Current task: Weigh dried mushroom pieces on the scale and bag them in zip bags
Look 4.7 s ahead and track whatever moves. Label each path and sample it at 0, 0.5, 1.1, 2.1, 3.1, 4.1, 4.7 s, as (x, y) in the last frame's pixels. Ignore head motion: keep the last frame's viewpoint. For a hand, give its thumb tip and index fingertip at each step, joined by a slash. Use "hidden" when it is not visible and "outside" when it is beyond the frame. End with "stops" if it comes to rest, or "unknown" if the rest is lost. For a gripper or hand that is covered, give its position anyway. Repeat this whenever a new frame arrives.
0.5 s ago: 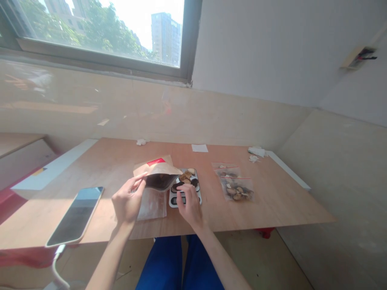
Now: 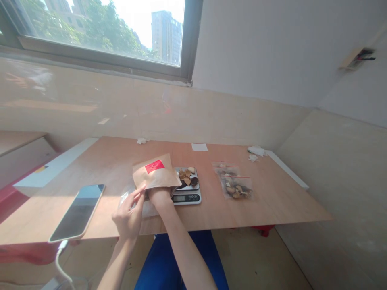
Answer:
brown paper pouch with red label: (155, 174) (156, 175) (155, 161) (149, 150) stops
clear zip bag: hidden hidden hidden (146, 195) (147, 189) (165, 190) (168, 189)
left hand: (143, 192)/(144, 187) (143, 190)/(144, 185) (142, 155)/(142, 151) (163, 198)/(162, 201) (160, 189)/(160, 192) (156, 183)/(155, 192) (159, 183)/(160, 191)

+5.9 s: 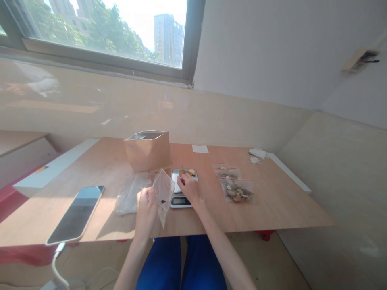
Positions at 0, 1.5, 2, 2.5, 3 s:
bunch of dark and brown dried mushroom pieces: (183, 179) (171, 195) (170, 193) (170, 197) (176, 199)
pale dried mushroom slice: (192, 172) (192, 172) (190, 175) (170, 192) (177, 194)
right hand: (179, 176)/(179, 183) (169, 163)/(165, 163) (190, 177)/(185, 176) (179, 181)/(174, 178) (179, 203)/(190, 187)

